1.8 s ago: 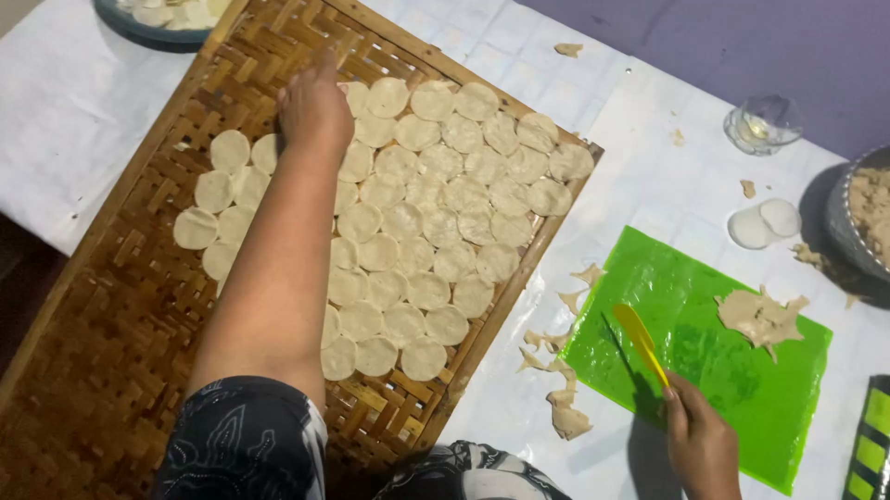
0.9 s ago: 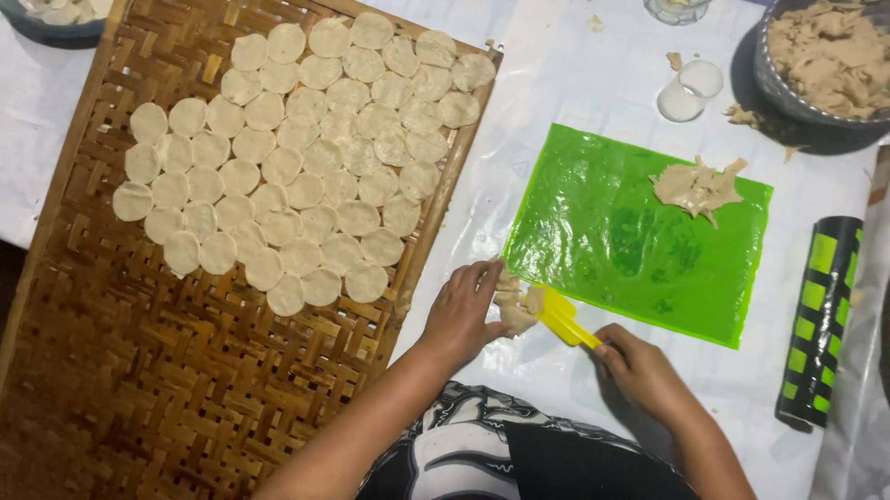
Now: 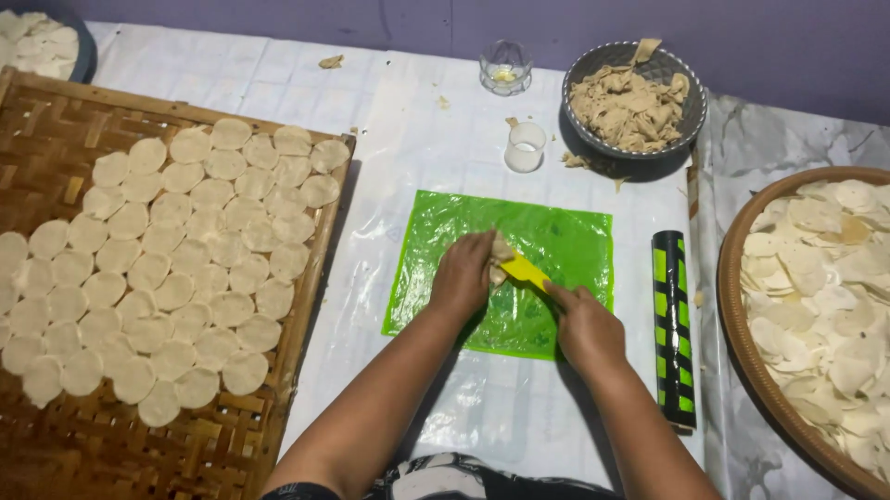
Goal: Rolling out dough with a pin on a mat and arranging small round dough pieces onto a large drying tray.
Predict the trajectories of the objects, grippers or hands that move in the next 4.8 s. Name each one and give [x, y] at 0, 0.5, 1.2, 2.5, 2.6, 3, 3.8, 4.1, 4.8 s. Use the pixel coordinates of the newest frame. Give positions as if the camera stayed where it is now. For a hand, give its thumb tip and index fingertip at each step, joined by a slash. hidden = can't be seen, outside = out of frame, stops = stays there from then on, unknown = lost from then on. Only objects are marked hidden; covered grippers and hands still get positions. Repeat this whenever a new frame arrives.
yellow plastic spatula: [535, 278] [625, 192] [581, 249] [531, 370] stops
green and black striped rolling pin: [673, 331] [673, 331] [673, 331] [516, 263] [510, 261] [512, 238] [498, 290] [542, 243] [591, 269]
beige dough piece: [499, 254] [518, 242] [546, 223] [501, 248] stops
small dough scrap: [435, 343] [435, 343] [435, 343] [435, 343] [435, 343] [435, 343] [435, 343] [435, 343] [484, 281]
left hand: [490, 258]/[495, 235] [538, 209]/[543, 199] [535, 235]/[540, 190] [485, 243]/[481, 211] [480, 238]/[476, 216] [476, 181]/[466, 157] [440, 300]/[451, 265] [445, 354]/[421, 318] [485, 285]/[485, 271]
right hand: [571, 316]/[547, 291] [629, 214]/[624, 207] [596, 293]/[590, 268] [552, 292]/[538, 253] [540, 280]/[529, 247] [538, 196]/[551, 181] [545, 318]/[546, 277] [563, 311]/[581, 284] [612, 334]/[640, 302]

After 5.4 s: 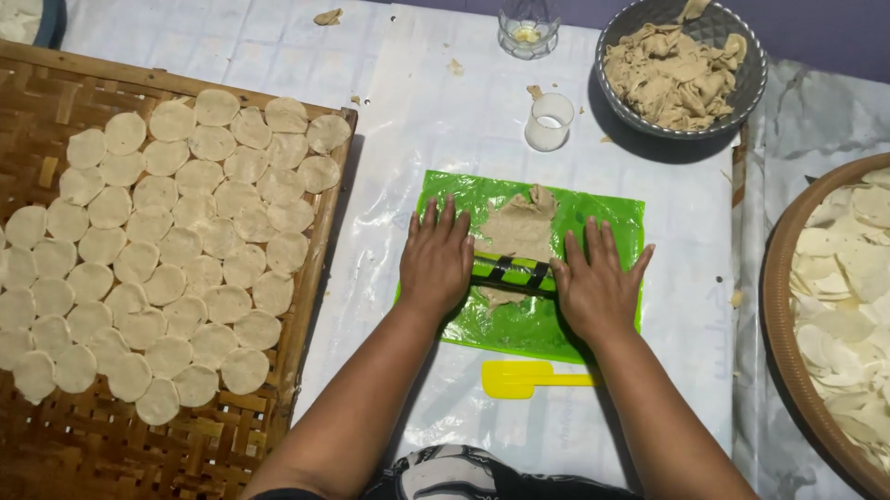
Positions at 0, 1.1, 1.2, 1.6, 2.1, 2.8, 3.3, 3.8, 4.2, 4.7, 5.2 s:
green and black striped rolling pin: [512, 274] [520, 306] [520, 310] [524, 273] [519, 304] [530, 196] [534, 178] [525, 242] [511, 268] [513, 286] [506, 341]
left hand: [472, 238]/[466, 214] [460, 323]/[465, 282] [456, 334]/[461, 292] [483, 251]/[469, 224] [461, 298]/[463, 276] [497, 149]/[488, 126] [501, 118]/[482, 100] [483, 178]/[467, 142] [472, 190]/[451, 163] [471, 234]/[460, 198] [459, 350]/[467, 309]
right hand: [554, 256]/[570, 239] [556, 339]/[572, 295] [569, 349]/[574, 306] [572, 272]/[581, 239] [576, 342]/[580, 314] [558, 154]/[578, 139] [566, 209]/[575, 179] [569, 274]/[582, 240] [553, 243]/[575, 231] [555, 261]/[570, 234] [563, 367]/[560, 326]

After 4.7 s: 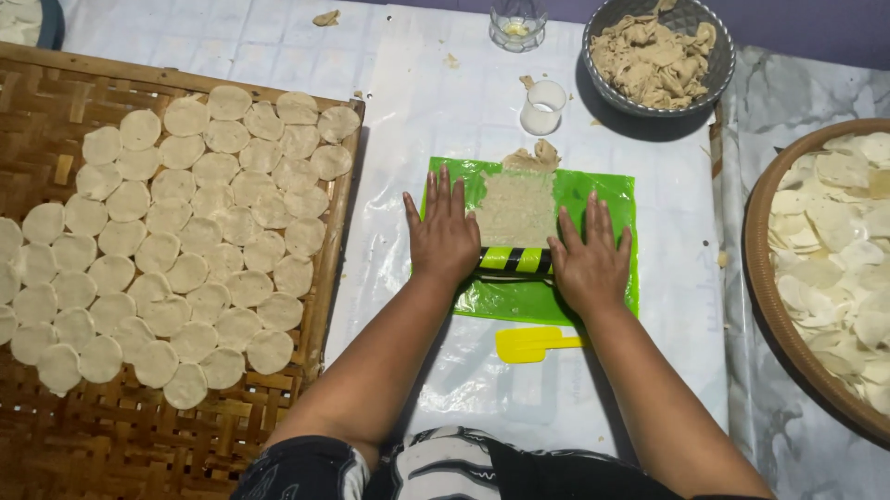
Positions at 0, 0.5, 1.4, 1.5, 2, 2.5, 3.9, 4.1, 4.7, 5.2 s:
yellow plastic spatula: [553, 342] [553, 342] [553, 342] [553, 342] [553, 342] [561, 334] [557, 306] [519, 255] [542, 216] [605, 254]
green and black striped rolling pin: [515, 260] [510, 313] [518, 197] [517, 199] [509, 253] [527, 266] stops
left hand: [471, 214]/[458, 181] [463, 326]/[470, 286] [486, 134]/[465, 100] [485, 143]/[464, 107] [475, 268]/[470, 230] [471, 265]/[471, 234] [421, 193]/[482, 194] [425, 204]/[490, 201] [406, 195]/[464, 196] [476, 255]/[477, 229]
right hand: [551, 236]/[563, 212] [562, 338]/[557, 299] [559, 136]/[583, 120] [553, 144]/[579, 119] [547, 274]/[570, 235] [568, 353]/[570, 326] [571, 325]/[575, 307] [529, 261]/[521, 247] [545, 228]/[548, 225] [598, 249]/[614, 257]

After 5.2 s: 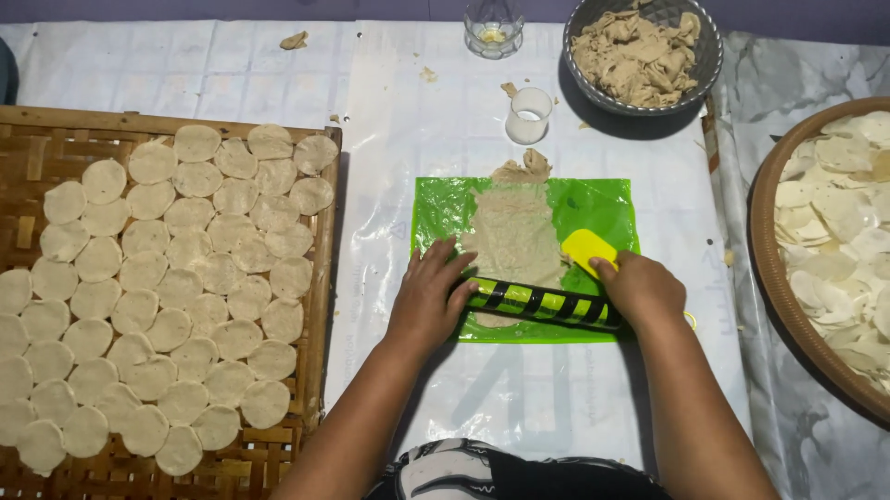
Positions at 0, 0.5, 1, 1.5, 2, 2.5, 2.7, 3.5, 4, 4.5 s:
yellow plastic spatula: [609, 267] [592, 269] [660, 273] stops
green and black striped rolling pin: [528, 303] [529, 308] [514, 300] [515, 234] [506, 287] [510, 278] [504, 233] [503, 199] [509, 161] [510, 197]
left hand: [477, 285]/[475, 256] [469, 320]/[475, 266] [458, 315]/[459, 268] [478, 190]/[468, 157] [469, 310]/[468, 267] [459, 294]/[463, 258] [465, 250]/[457, 209] [471, 199]/[460, 163] [460, 115]/[441, 89] [465, 144]/[451, 111]
right hand: [602, 264]/[619, 268] [589, 266]/[601, 274] [592, 289]/[601, 262] [549, 187]/[561, 159] [547, 300]/[563, 252] [573, 299]/[566, 257] [547, 254]/[548, 214] [529, 203]/[553, 165] [556, 98]/[574, 111] [548, 228]/[551, 186]

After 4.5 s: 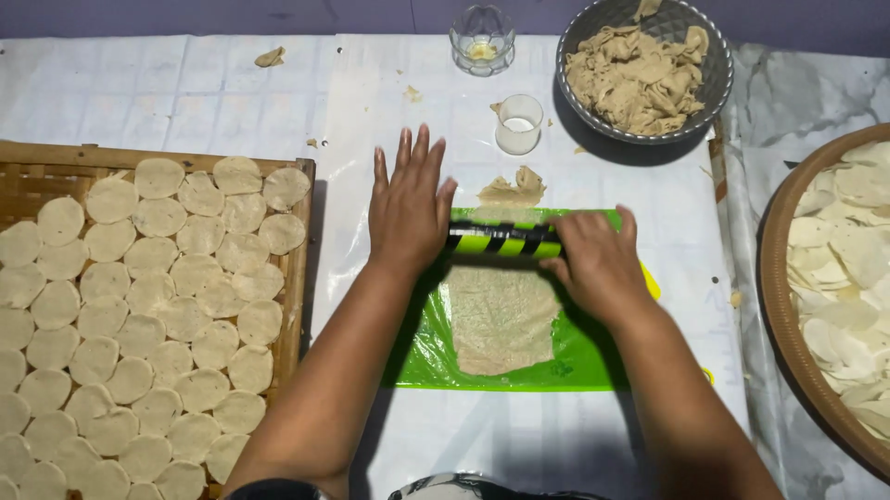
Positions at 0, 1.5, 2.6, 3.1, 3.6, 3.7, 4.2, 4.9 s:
yellow plastic spatula: [654, 292] [598, 206] [635, 336] [572, 382] [585, 431] stops
green and black striped rolling pin: [501, 240] [494, 348] [441, 310] [439, 309] [487, 356] [482, 355] [493, 360] [496, 293]
left hand: [455, 179]/[441, 142] [440, 353]/[428, 315] [404, 354]/[378, 313] [405, 363]/[373, 327] [446, 377]/[442, 338] [448, 373]/[446, 333] [447, 370]/[443, 322] [459, 261]/[449, 227]
right hand: [544, 264]/[547, 221] [609, 203]/[613, 206] [652, 341]/[644, 334] [592, 412]/[562, 363] [538, 375]/[544, 326] [533, 369]/[552, 321] [538, 370]/[567, 325] [538, 257]/[553, 230]

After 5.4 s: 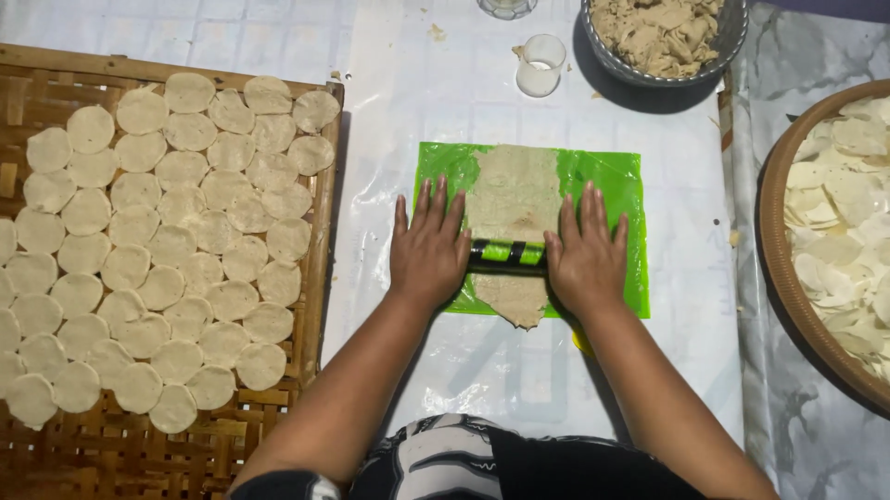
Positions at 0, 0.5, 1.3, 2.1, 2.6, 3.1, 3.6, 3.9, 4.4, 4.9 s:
green and black striped rolling pin: [506, 256] [509, 272] [514, 294] [516, 216] [508, 165] [505, 169] [512, 267] [510, 254] [500, 260] [508, 290]
left hand: [468, 233]/[461, 195] [471, 216]/[453, 177] [457, 306]/[460, 272] [479, 180]/[467, 142] [475, 119]/[459, 100] [471, 188]/[460, 143] [469, 279]/[468, 240] [478, 227]/[464, 197] [464, 246]/[457, 208] [471, 305]/[457, 261]
right hand: [549, 228]/[566, 198] [555, 212]/[566, 185] [565, 317]/[566, 280] [556, 194]/[580, 160] [536, 126]/[553, 109] [539, 186]/[560, 145] [556, 295]/[558, 257] [545, 224]/[563, 200] [540, 242]/[554, 210] [543, 302]/[563, 255]

